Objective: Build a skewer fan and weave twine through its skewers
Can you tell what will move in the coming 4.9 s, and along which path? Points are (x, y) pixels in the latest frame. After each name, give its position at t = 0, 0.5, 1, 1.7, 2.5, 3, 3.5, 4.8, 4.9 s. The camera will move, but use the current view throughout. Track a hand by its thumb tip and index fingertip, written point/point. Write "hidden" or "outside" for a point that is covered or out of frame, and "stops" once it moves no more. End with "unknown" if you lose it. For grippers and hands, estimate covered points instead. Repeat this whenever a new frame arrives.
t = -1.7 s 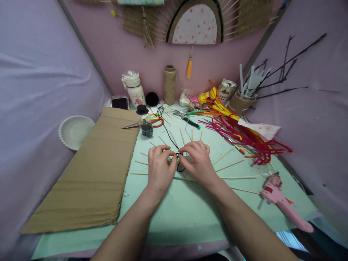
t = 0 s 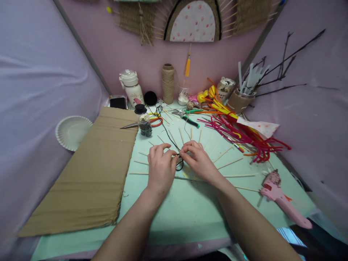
bunch of jute twine strands: (178, 158) (178, 158) (175, 155) (170, 154) (181, 165) (178, 156) (173, 157) (162, 159) (162, 159)
black cord: (169, 137) (169, 137) (170, 137) (170, 136) (171, 138) (169, 136) (164, 134) (173, 130) (172, 130)
left hand: (176, 156)/(177, 155) (175, 156)/(179, 156) (171, 152)/(174, 153) (164, 150)/(167, 152) (184, 160)/(181, 165) (178, 154)/(175, 154) (174, 150)/(174, 147) (157, 142)/(155, 140) (157, 143)/(155, 140)
right hand: (181, 152)/(180, 156) (181, 153)/(180, 157) (181, 151)/(179, 147) (190, 144)/(188, 155) (196, 140)/(204, 150) (196, 142)/(200, 154) (192, 137)/(190, 150) (219, 121)/(219, 124) (219, 124)/(218, 127)

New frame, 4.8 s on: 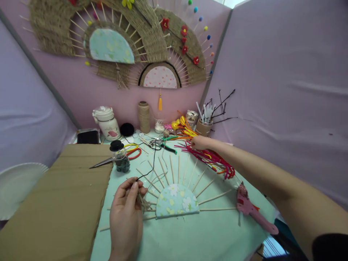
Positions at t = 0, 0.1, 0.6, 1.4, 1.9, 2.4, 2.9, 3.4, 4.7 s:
black cord: (153, 165) (152, 165) (152, 162) (151, 161) (148, 162) (146, 163) (147, 163) (148, 162) (153, 162)
small red-handled scissors: hidden hidden hidden (184, 147) (176, 152) (158, 201) (159, 203) (160, 203) (162, 201)
left hand: (138, 183)/(135, 179) (137, 183)/(135, 179) (138, 182)/(135, 181) (140, 181)/(139, 182) (138, 182)/(139, 180) (138, 183)/(137, 180) (143, 183)/(140, 184) (146, 183)/(143, 174) (149, 188)/(152, 198)
right hand: (193, 147)/(193, 149) (194, 149)/(193, 152) (191, 147)/(190, 147) (189, 149)/(187, 148) (174, 154)/(176, 151) (154, 213)/(153, 205) (153, 212)/(150, 206) (156, 210)/(151, 207) (157, 211)/(156, 208)

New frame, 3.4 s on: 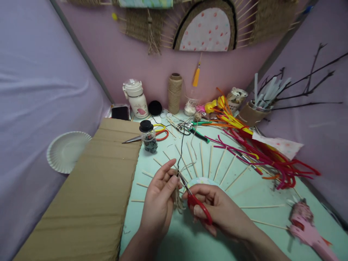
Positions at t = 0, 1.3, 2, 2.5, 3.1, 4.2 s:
bunch of jute twine strands: (178, 196) (180, 193) (180, 192) (172, 188) (168, 189) (205, 201)
black cord: (181, 151) (184, 151) (183, 150) (180, 145) (175, 105) (176, 118)
small red-handled scissors: (192, 199) (195, 199) (229, 149) (224, 134) stops
left hand: (178, 175)/(173, 161) (179, 179)/(183, 190) (178, 175)/(177, 174) (167, 170)/(169, 168) (165, 170)/(166, 162) (196, 190)/(193, 184)
right hand: (189, 210)/(180, 199) (190, 212)/(187, 203) (225, 155)/(227, 147) (227, 135)/(225, 135) (178, 89)/(169, 73) (208, 166)/(203, 169)

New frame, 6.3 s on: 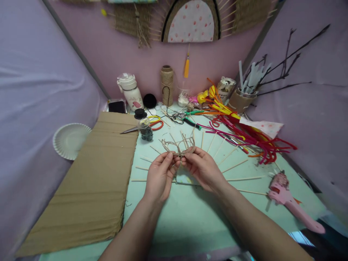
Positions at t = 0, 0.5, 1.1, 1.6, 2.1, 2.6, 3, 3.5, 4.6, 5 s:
bunch of jute twine strands: (178, 150) (172, 149) (187, 155) (183, 153) (186, 159) (185, 160) (184, 153) (175, 150) (182, 153) (184, 151)
left hand: (173, 152)/(173, 154) (167, 150)/(167, 152) (186, 161)/(187, 164) (179, 155)/(178, 158) (185, 164)/(183, 161) (186, 160)/(185, 161) (181, 155)/(178, 157) (176, 152)/(171, 154) (182, 158)/(179, 154) (185, 157)/(181, 156)
right hand: (185, 153)/(188, 153) (192, 149)/(193, 146) (188, 150)/(187, 154) (191, 146)/(191, 151) (190, 152)/(190, 153) (192, 156)/(190, 155) (200, 145)/(200, 146) (195, 150)/(194, 148) (185, 154)/(186, 156) (185, 154)/(183, 153)

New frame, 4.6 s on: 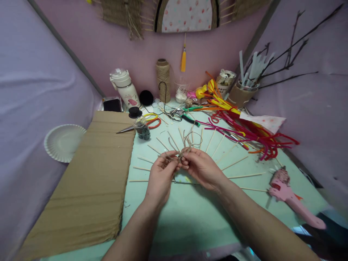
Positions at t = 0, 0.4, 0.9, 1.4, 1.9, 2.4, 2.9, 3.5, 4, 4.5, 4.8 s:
left hand: (180, 158)/(176, 154) (182, 157)/(178, 156) (179, 156)/(177, 157) (178, 157)/(177, 156) (180, 158)/(179, 157) (179, 158)/(175, 156) (180, 170)/(183, 165) (178, 159)/(174, 153) (178, 158)/(172, 153) (177, 159)/(177, 157) (176, 159)/(176, 160)
right hand: (182, 154)/(184, 156) (182, 154)/(180, 153) (186, 154)/(184, 153) (184, 156)/(177, 154) (182, 157)/(180, 155) (180, 160)/(176, 152) (182, 158)/(178, 154) (182, 159)/(184, 154) (183, 157)/(180, 158) stops

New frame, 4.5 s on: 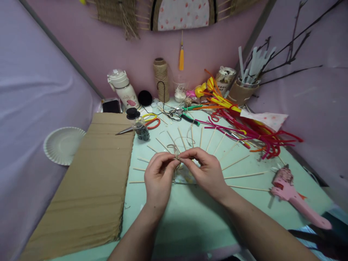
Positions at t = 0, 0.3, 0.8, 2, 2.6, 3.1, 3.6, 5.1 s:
right hand: (183, 158)/(180, 159) (183, 158)/(180, 158) (185, 163)/(180, 158) (185, 158)/(184, 160) (184, 161)/(180, 157) (183, 159)/(180, 149) (183, 158)/(179, 154) (182, 159)/(178, 160)

